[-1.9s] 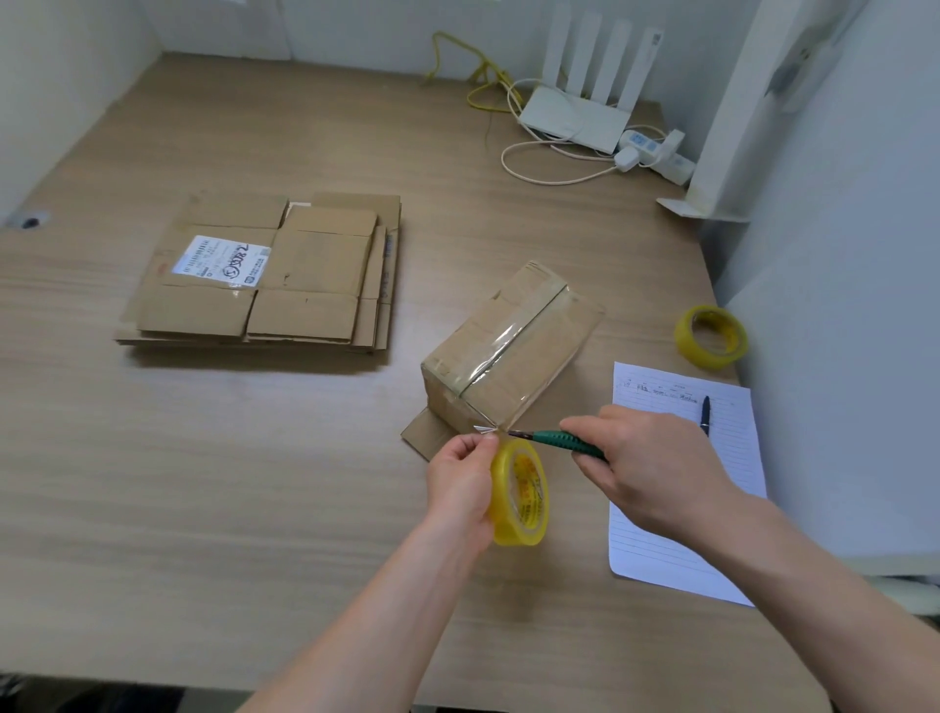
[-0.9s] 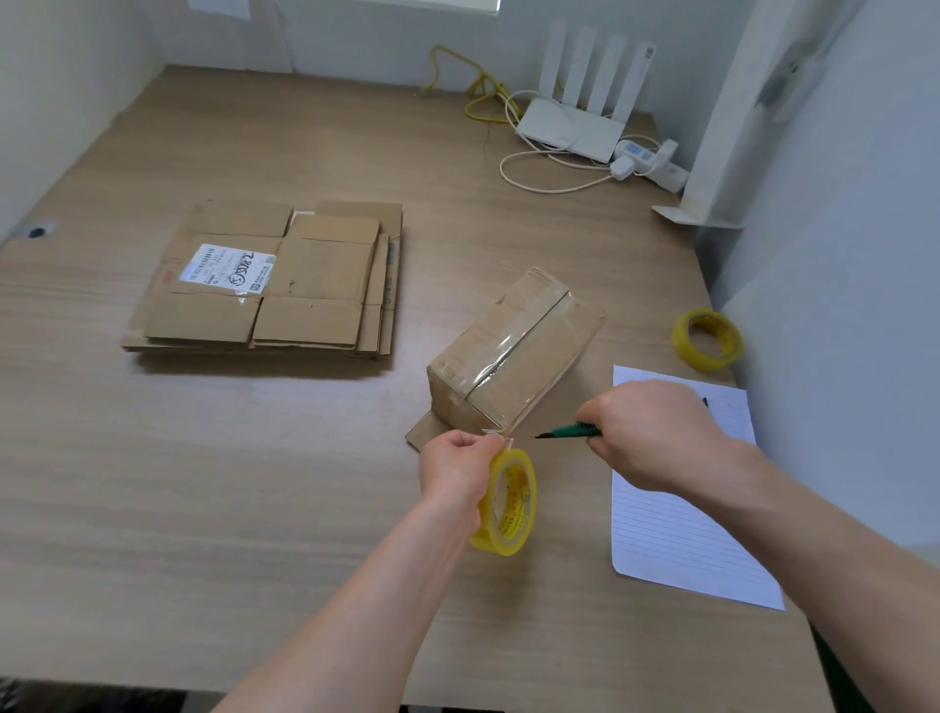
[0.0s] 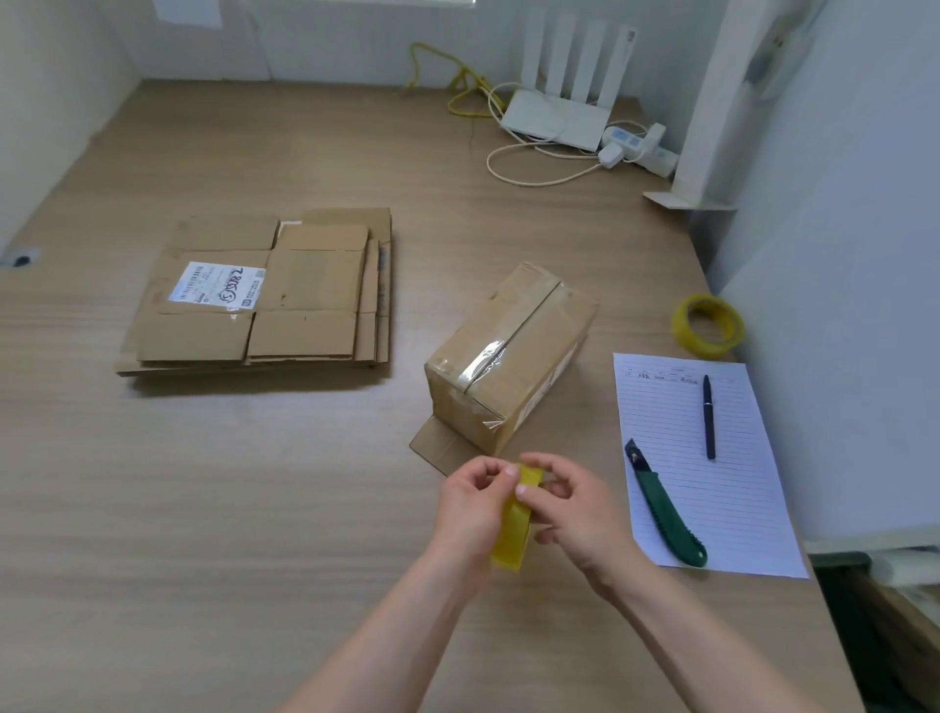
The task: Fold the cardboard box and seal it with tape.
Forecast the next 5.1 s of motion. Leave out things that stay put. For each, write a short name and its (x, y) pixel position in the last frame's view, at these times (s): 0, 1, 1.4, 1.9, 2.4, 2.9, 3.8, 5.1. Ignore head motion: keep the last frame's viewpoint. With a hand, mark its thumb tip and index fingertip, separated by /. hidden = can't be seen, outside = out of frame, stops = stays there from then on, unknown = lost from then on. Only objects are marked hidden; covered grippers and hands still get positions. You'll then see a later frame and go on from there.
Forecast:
small oblong cardboard box: (507, 357) (508, 349) (519, 340) (518, 411) (518, 393) (513, 382) stops
yellow tape roll: (515, 517) (565, 395) (605, 411) (631, 440) (608, 441) (590, 492) (617, 497) (618, 430)
left hand: (516, 471)/(519, 479) (509, 419)/(489, 384) (561, 399)/(499, 351) (473, 373)/(521, 364) (506, 456)/(540, 397) (573, 489)/(570, 469) (499, 467)/(504, 483) (461, 444)/(463, 443)
right hand: (516, 487)/(515, 462) (534, 398)/(538, 406) (604, 392)/(602, 398) (623, 421)/(624, 427) (596, 431)/(600, 440) (583, 488)/(573, 490) (581, 499)/(592, 426) (554, 446)/(559, 407)

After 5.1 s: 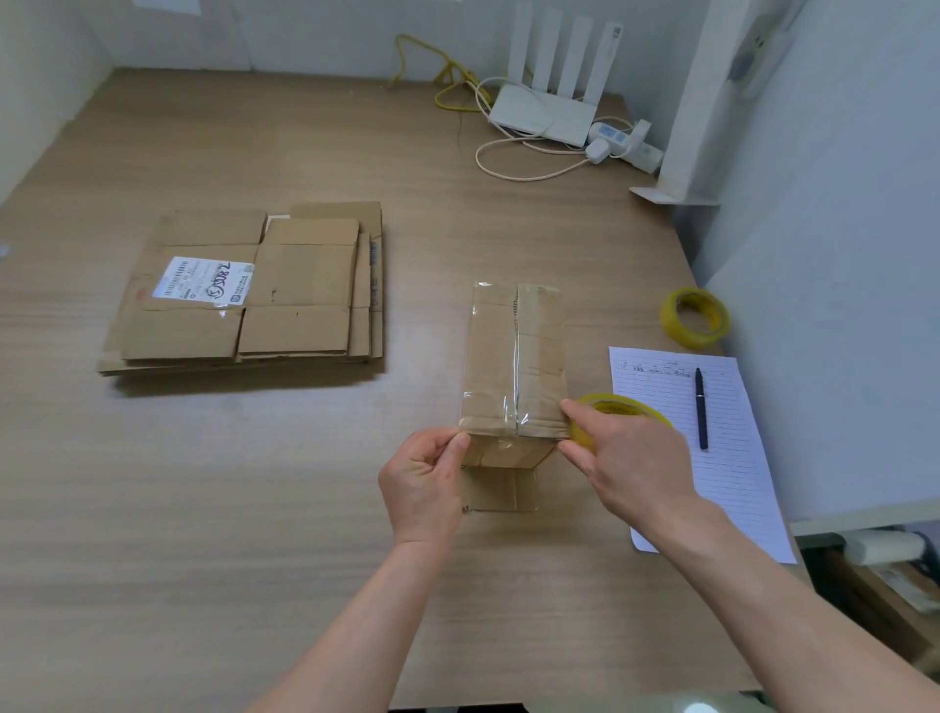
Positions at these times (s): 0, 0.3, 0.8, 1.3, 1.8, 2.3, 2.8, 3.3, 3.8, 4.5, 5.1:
small oblong cardboard box: (514, 379) (514, 379) (513, 374) (520, 372) (522, 361) stops
yellow tape roll: (617, 419) (614, 413) (606, 411) (578, 432) (562, 453) (596, 483) (586, 483) (584, 494) (572, 487) (564, 486) (560, 484)
green utility knife: hidden hidden hidden hidden (658, 473) (658, 476) (658, 479) (662, 489) (648, 442) (617, 428) (609, 424)
left hand: (462, 437)/(465, 436) (462, 434)/(461, 433) (500, 423)/(473, 379) (480, 391)/(484, 371) (541, 457)/(553, 457) (550, 450)/(552, 446) (553, 436)/(558, 431) (563, 445)/(560, 449) (550, 441)/(548, 444) (543, 438)/(544, 440) (537, 435)/(539, 437)
right hand: (555, 437)/(558, 399) (555, 438)/(558, 401) (553, 431)/(553, 394) (561, 438)/(549, 406) (555, 466)/(547, 399) (569, 465)/(538, 400) (662, 502)/(672, 477) (668, 532)/(681, 510) (646, 463)/(646, 454) (629, 441)/(604, 416) (624, 441)/(598, 412)

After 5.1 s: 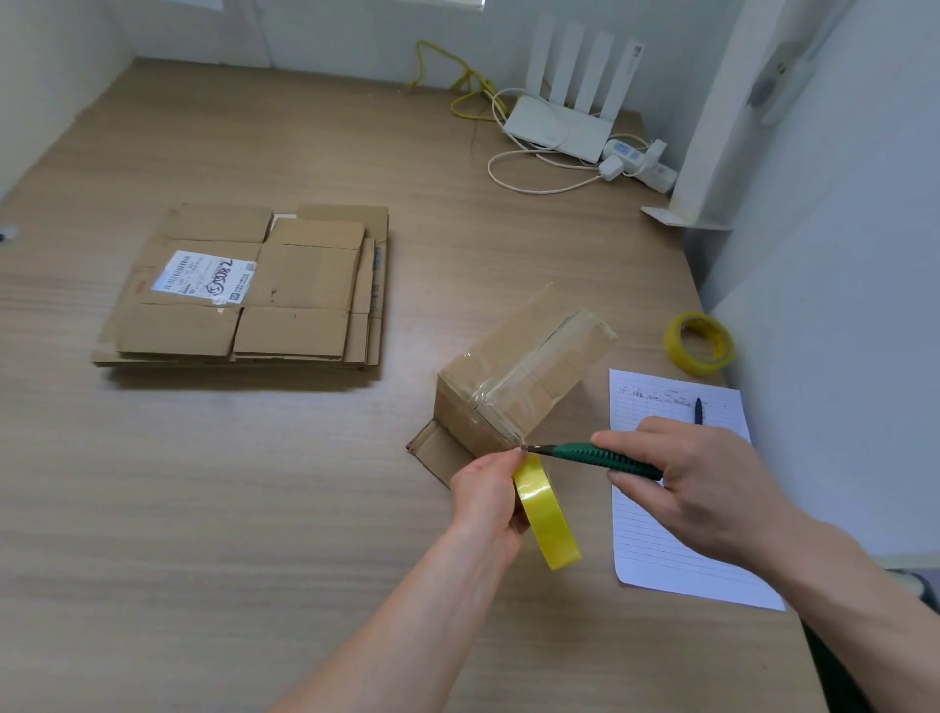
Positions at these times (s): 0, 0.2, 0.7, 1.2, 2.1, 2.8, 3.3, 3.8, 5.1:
small oblong cardboard box: (519, 376) (519, 376) (519, 376) (519, 376) (519, 376) (519, 376) (518, 373) (520, 384) (525, 408)
yellow tape roll: (546, 512) (545, 512) (542, 513) (511, 557) (552, 541) (554, 531) (611, 537) (596, 559) (596, 559)
green utility knife: (599, 457) (597, 456) (662, 445) (666, 524) stops
left hand: (527, 457)/(530, 460) (530, 456)/(532, 459) (530, 454)/(525, 456) (514, 494)/(513, 498) (560, 512)/(575, 514) (554, 526)/(561, 479) (487, 449)/(470, 381) (458, 420)/(484, 391) (446, 386)/(449, 392)
right hand: (614, 473)/(589, 441) (609, 471)/(583, 440) (675, 458)/(668, 447) (548, 469)/(557, 426) (554, 519)/(557, 498) (559, 521)/(574, 541) (577, 546)/(590, 546) (518, 456)/(522, 430) (655, 413)/(590, 428)

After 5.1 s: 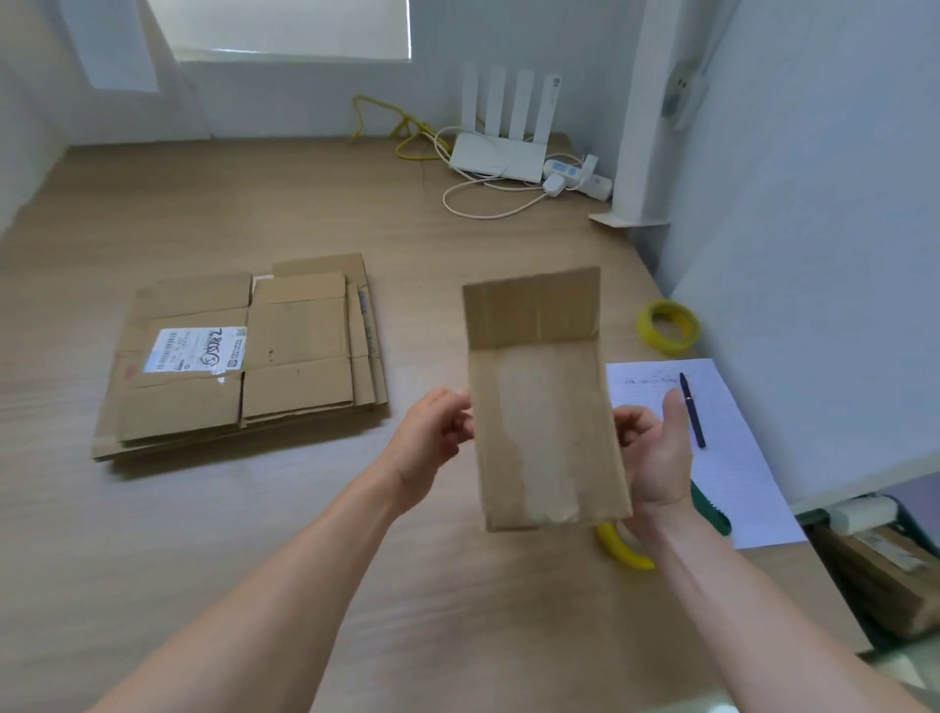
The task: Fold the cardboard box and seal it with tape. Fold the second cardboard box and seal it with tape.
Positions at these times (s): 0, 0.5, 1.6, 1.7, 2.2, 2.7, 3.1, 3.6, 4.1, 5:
small oblong cardboard box: (543, 412) (531, 514) (348, 483) (304, 456) (17, 330) outside outside outside stops
cardboard box with white label and "36": (242, 350) (242, 350) (242, 350) (242, 350) (242, 350) (242, 350) (242, 350) (242, 350) (289, 362) (450, 335)
stack of flattened cardboard boxes: (363, 332) (363, 332) (363, 332) (363, 332) (363, 332) (363, 332) (363, 332) (363, 332) (304, 320) (517, 302)
left hand: (478, 404)/(476, 410) (544, 543)/(492, 456) (229, 580)/(240, 614) (171, 568)/(197, 523) outside outside outside outside (128, 390)/(103, 381) (375, 366)/(350, 346)
right hand: (663, 390)/(610, 416) (528, 485)/(558, 454) (402, 450)/(395, 479) (345, 420)/(325, 449) outside outside outside outside (241, 340)/(276, 316) (477, 372)/(514, 327)

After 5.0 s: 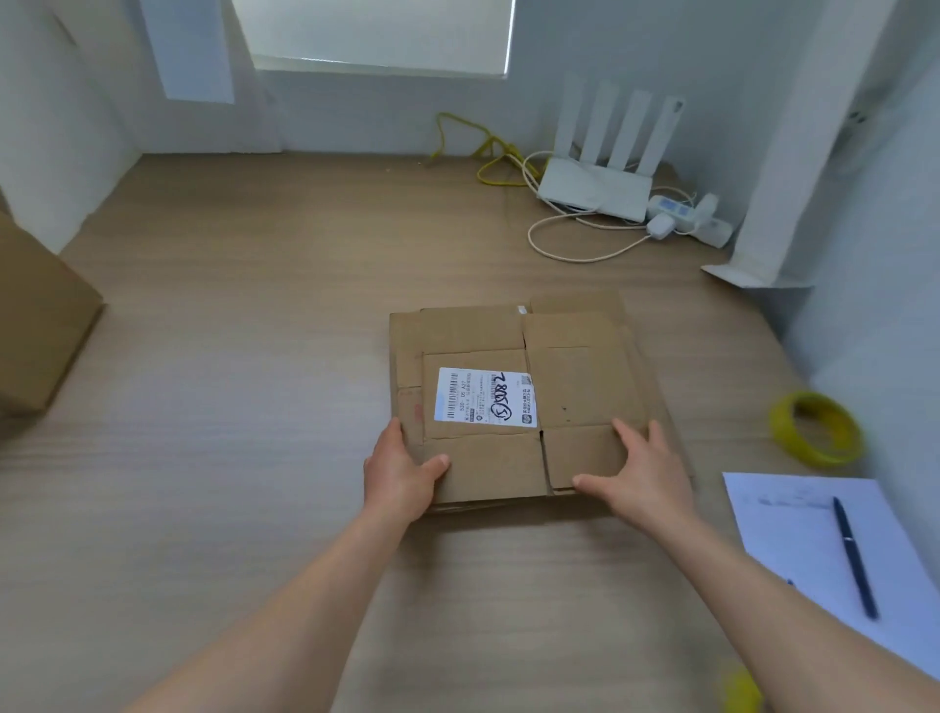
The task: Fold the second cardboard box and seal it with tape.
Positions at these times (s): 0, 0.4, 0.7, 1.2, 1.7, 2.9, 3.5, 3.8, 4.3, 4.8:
cardboard box with white label and "36": (526, 400) (652, 394) (661, 411) (606, 517) outside hidden hidden hidden outside outside
stack of flattened cardboard boxes: (624, 382) (693, 380) (599, 389) stops
left hand: (444, 453)/(415, 421) (549, 440)/(500, 406) (572, 479)/(535, 426) (487, 548)/(477, 449) (351, 704)/(343, 613) outside outside outside outside/(461, 653) outside
right hand: (571, 476)/(619, 416) (660, 478)/(693, 407) (663, 490)/(697, 414) (663, 548)/(670, 471) (731, 712)/(702, 649) outside outside outside outside/(708, 695) outside/(707, 673)

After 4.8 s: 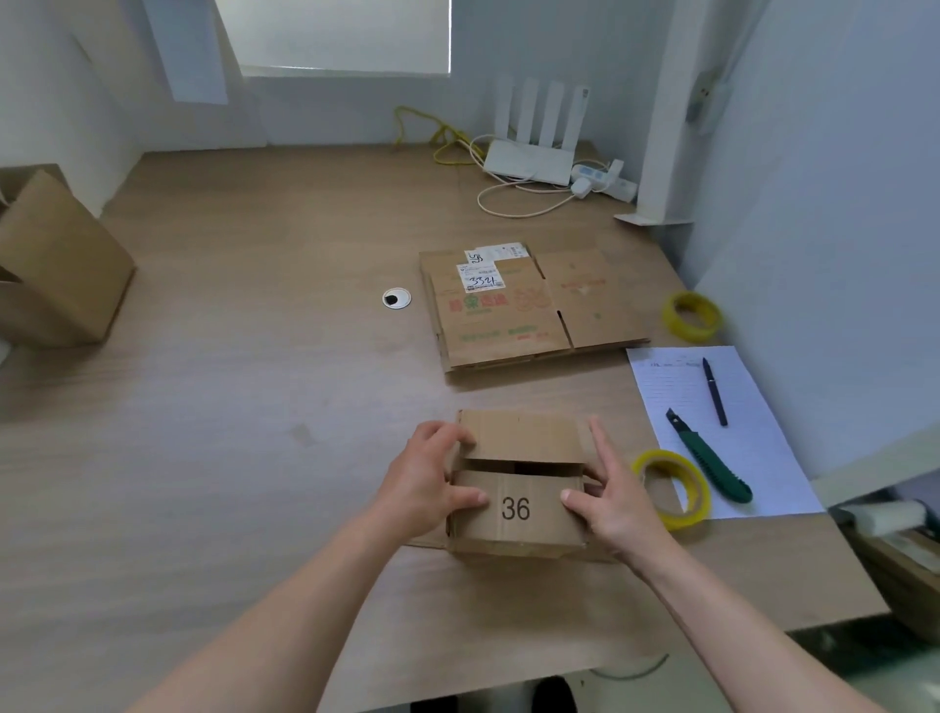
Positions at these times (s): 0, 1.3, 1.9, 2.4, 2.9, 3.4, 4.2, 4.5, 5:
cardboard box with white label and "36": (517, 488) (526, 495) (524, 500) (513, 487) (515, 479) (495, 484) (486, 490) (485, 490) (504, 505)
left hand: (489, 499)/(477, 449) (537, 540)/(441, 428) (534, 538)/(440, 424) (519, 533)/(450, 434) (483, 500)/(441, 433) (453, 479)/(431, 410) (480, 489)/(473, 460) (508, 543)/(466, 467) (471, 471)/(490, 443)
right hand: (563, 498)/(587, 417) (503, 484)/(559, 435) (507, 491)/(548, 461) (539, 471)/(545, 449) (591, 468)/(590, 395) (582, 458)/(544, 450) (511, 499)/(521, 442) (520, 533)/(520, 483) (508, 511)/(564, 474)

